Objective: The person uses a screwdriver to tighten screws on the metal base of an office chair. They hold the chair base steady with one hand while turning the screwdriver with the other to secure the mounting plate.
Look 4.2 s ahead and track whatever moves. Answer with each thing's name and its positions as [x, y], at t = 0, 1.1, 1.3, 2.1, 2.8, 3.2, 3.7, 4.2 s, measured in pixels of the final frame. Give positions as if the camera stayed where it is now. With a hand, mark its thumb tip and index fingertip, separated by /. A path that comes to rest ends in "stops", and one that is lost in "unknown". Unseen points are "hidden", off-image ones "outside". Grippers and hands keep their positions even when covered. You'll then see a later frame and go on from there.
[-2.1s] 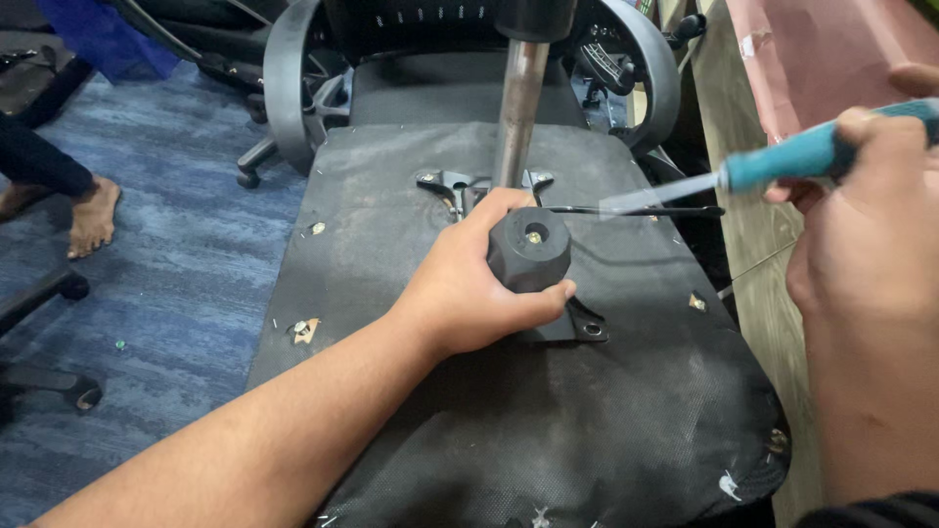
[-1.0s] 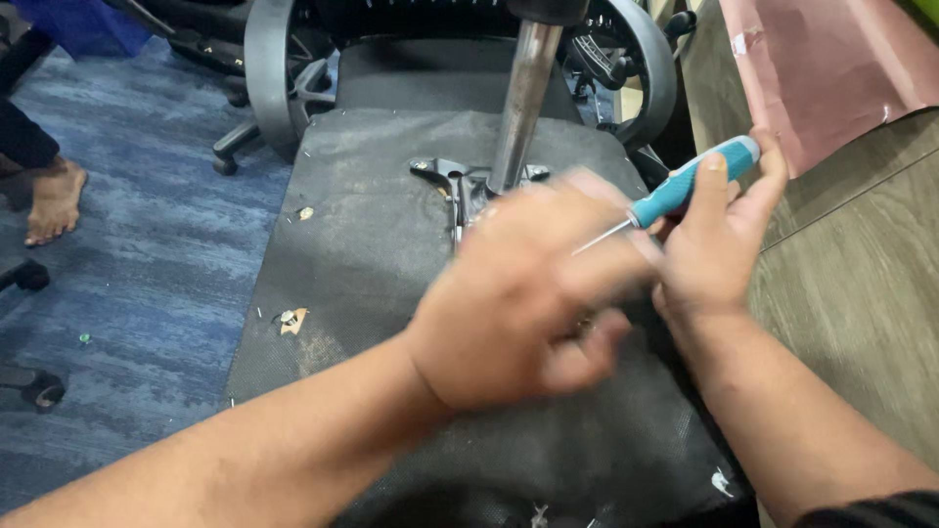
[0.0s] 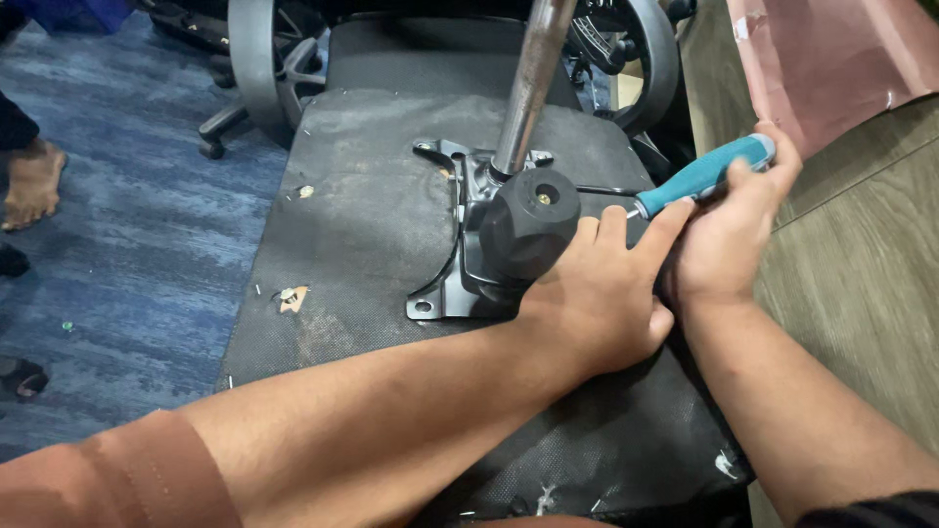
teal-handled screwdriver: [663, 197] [691, 201] [690, 209] [738, 160] [693, 192] [702, 193] [685, 190] [688, 184]
left hand: [659, 316]/[681, 202] [661, 323]/[645, 285] [666, 330]/[644, 288] [731, 355]/[783, 341] [639, 234]/[605, 201] [652, 217]/[619, 194] [665, 325]/[702, 300] [646, 324]/[660, 208]
right hand: [756, 157]/[759, 125] [766, 148]/[783, 133] [731, 161]/[784, 141] [703, 147]/[780, 121] [731, 157]/[783, 132] [780, 128]/[797, 131] [777, 152]/[790, 122] [760, 148]/[807, 107]

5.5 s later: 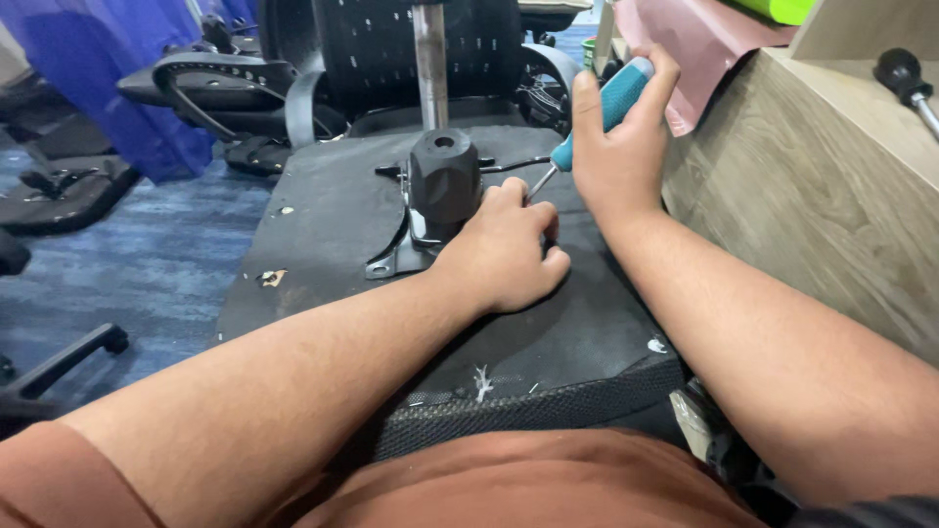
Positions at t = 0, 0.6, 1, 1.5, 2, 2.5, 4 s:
right hand: [595, 94]/[642, 55] [616, 90]/[631, 58] [615, 98]/[636, 65] [620, 108]/[639, 73] [609, 116]/[633, 69] [616, 81]/[648, 48] [596, 95]/[627, 64]

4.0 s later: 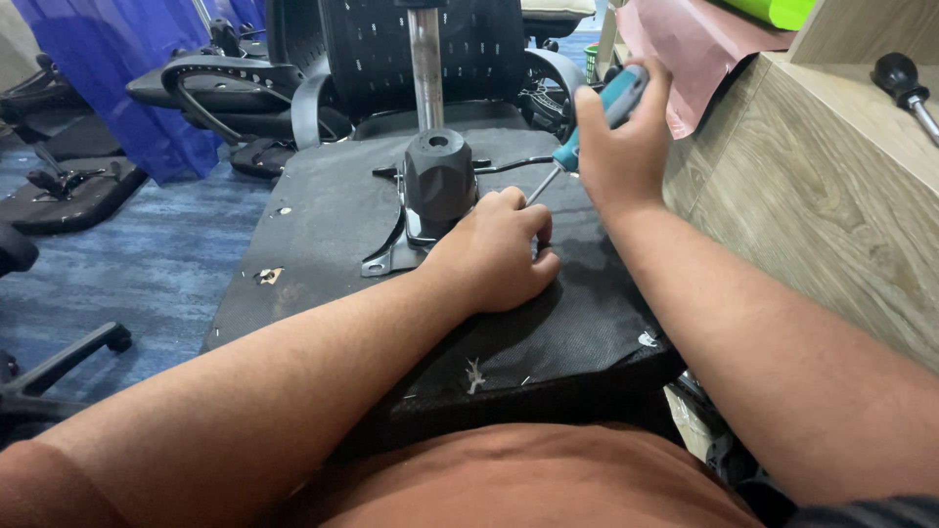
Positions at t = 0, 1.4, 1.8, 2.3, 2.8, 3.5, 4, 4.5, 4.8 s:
teal-handled screwdriver: [572, 148] [580, 146] [578, 146] [579, 144] [572, 138] [579, 148] [592, 156] [587, 147] [574, 150]
left hand: [556, 259]/[542, 241] [552, 257]/[539, 240] [551, 256]/[541, 240] [550, 256]/[538, 240] [550, 253]/[537, 239] [550, 247]/[528, 233] [548, 248]/[522, 245] [550, 249]/[529, 229] [551, 252]/[539, 204]
right hand: [597, 95]/[628, 64] [615, 96]/[638, 48] [619, 92]/[640, 46] [620, 99]/[642, 52] [636, 80]/[634, 42] [611, 76]/[640, 58] [641, 83]/[648, 72] [627, 94]/[645, 54] [604, 82]/[638, 48]

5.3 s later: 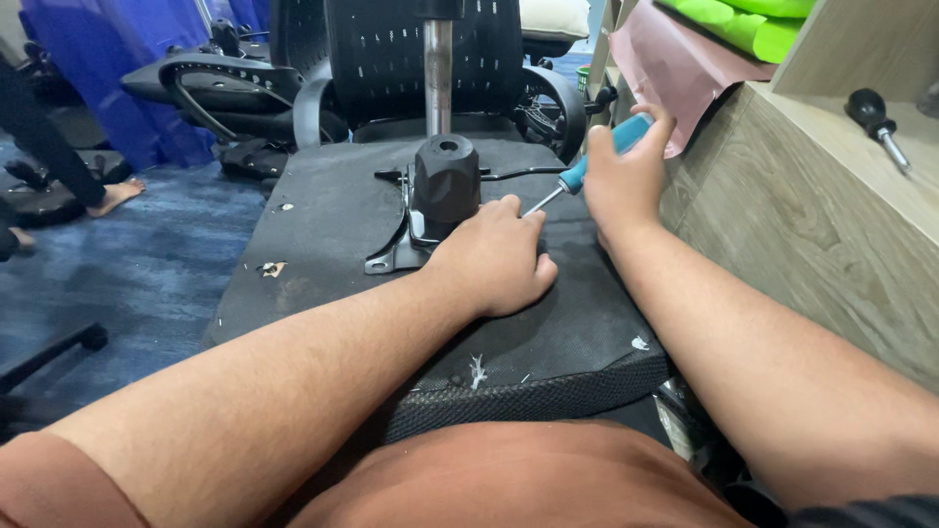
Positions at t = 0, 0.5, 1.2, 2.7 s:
left hand: [545, 259]/[531, 222] [547, 263]/[533, 216] [546, 264]/[539, 211] [549, 271]/[544, 248]
right hand: [604, 121]/[640, 100] [631, 129]/[634, 106] [611, 119]/[627, 100] [637, 124]/[635, 118]

